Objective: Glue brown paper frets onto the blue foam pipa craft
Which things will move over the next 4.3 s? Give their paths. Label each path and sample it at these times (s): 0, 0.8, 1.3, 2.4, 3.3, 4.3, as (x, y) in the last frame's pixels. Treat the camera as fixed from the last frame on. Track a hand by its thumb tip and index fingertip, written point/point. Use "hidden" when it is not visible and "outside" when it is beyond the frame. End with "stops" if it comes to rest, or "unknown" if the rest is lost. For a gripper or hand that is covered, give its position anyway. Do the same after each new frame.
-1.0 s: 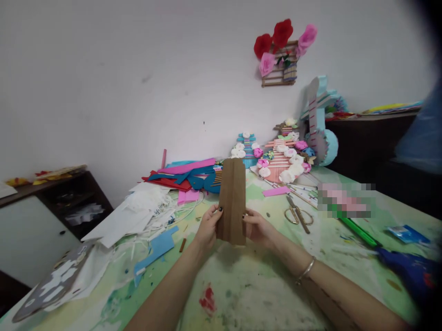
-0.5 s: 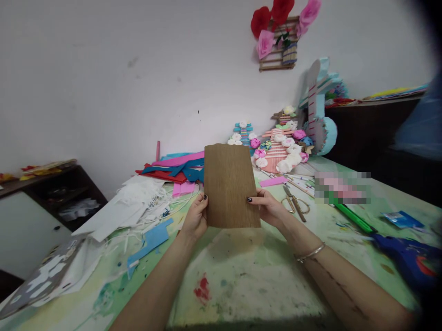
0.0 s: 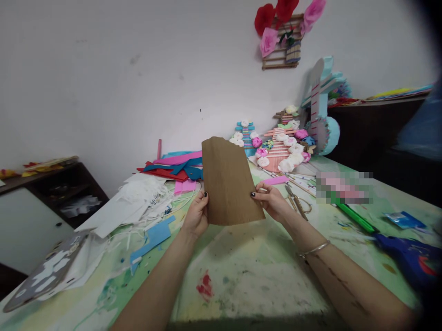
brown paper sheet: (230, 182) (251, 201) (250, 198) (229, 188) stops
left hand: (212, 194)/(211, 190) (242, 211)/(242, 213) (242, 211)/(238, 215) (224, 205)/(221, 204) (224, 203)/(210, 186) (229, 210)/(227, 202)
right hand: (251, 197)/(258, 192) (244, 202)/(243, 206) unknown

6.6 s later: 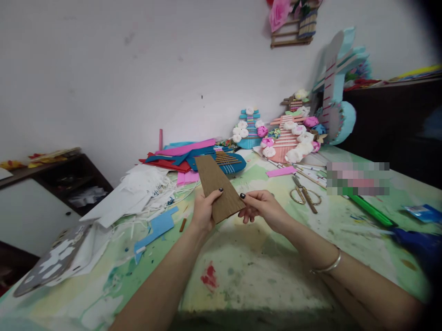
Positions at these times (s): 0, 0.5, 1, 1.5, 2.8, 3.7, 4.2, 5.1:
brown paper sheet: (218, 188) (227, 173) (231, 178) (234, 179) (235, 182) (240, 183) (211, 190) (215, 191)
left hand: (226, 190)/(222, 188) (235, 198)/(234, 195) (234, 191)/(234, 187) (233, 188)/(234, 187) (231, 189)/(233, 186) (240, 205)/(238, 191) (215, 185)/(214, 185) (221, 188)/(219, 187)
right hand: (241, 196)/(241, 209) (242, 201)/(240, 198) (243, 201)/(241, 204) (242, 187)/(239, 185) (243, 185)/(241, 184) (245, 187)/(246, 189) (239, 189)/(238, 201) (231, 209)/(236, 214)

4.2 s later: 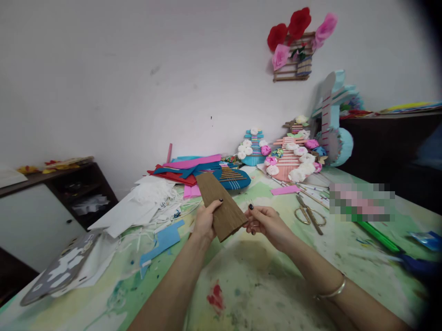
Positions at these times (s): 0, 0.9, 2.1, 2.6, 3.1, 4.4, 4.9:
brown paper sheet: (220, 205) (224, 207) (223, 195) (215, 197) (207, 193) (202, 198) (201, 198)
green utility knife: (378, 235) (378, 235) (378, 235) hidden hidden (262, 245) (264, 244)
left hand: (224, 200)/(222, 200) (230, 204)/(227, 203) (236, 207)/(231, 204) (225, 203)/(222, 199) (217, 199)/(215, 195) (206, 198)/(205, 196) (206, 197)/(205, 196)
right hand: (248, 206)/(246, 218) (240, 226)/(244, 231) (259, 204)/(259, 208) (353, 209)/(357, 209) unknown

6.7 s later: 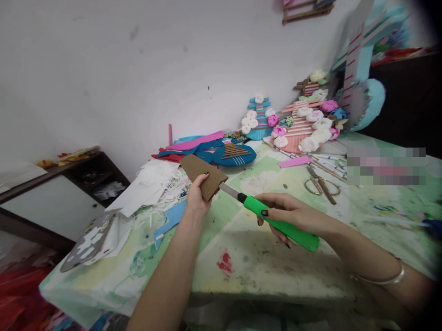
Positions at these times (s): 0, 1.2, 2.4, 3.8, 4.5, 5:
brown paper sheet: (204, 175) (205, 162) (250, 193) (261, 218) stops
green utility knife: (271, 217) (264, 202) (301, 258) (319, 317) (327, 309) (322, 305)
left hand: (208, 175)/(207, 172) (223, 174)/(217, 169) (261, 202)/(257, 196) (277, 247)/(269, 219) stops
right hand: (263, 214)/(250, 206) (255, 210)/(258, 207) (299, 268)/(292, 233) outside/(317, 303) outside/(324, 300) outside/(321, 295)

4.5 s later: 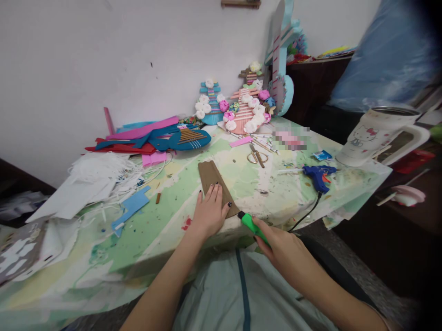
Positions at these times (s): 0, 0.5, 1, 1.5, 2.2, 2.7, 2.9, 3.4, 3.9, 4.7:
green utility knife: (253, 226) (251, 226) (252, 225) (252, 222) (248, 215) (246, 211) (249, 208) (253, 208) (246, 204) (241, 198)
right hand: (261, 238)/(253, 222) (260, 236)/(252, 221) (257, 237)/(252, 220) (256, 231)/(251, 217) (252, 224)/(248, 212) (250, 220)/(247, 207) (254, 217)/(248, 204) (255, 213)/(250, 203) (253, 212)/(247, 201) (247, 205)/(244, 196)

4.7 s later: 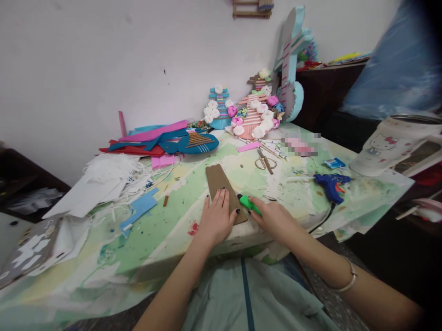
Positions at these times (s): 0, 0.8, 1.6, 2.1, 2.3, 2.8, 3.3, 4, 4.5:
green utility knife: (249, 204) (246, 198) (258, 208) (269, 216) (281, 231) (289, 273) (283, 273) (280, 225) (299, 231)
right hand: (255, 212)/(252, 202) (251, 205)/(249, 196) (261, 215)/(255, 204) (272, 227)/(265, 211) (282, 244)/(272, 221) (292, 283)/(275, 266) (279, 278)/(267, 265) (264, 230)/(271, 230) (280, 228)/(284, 229)

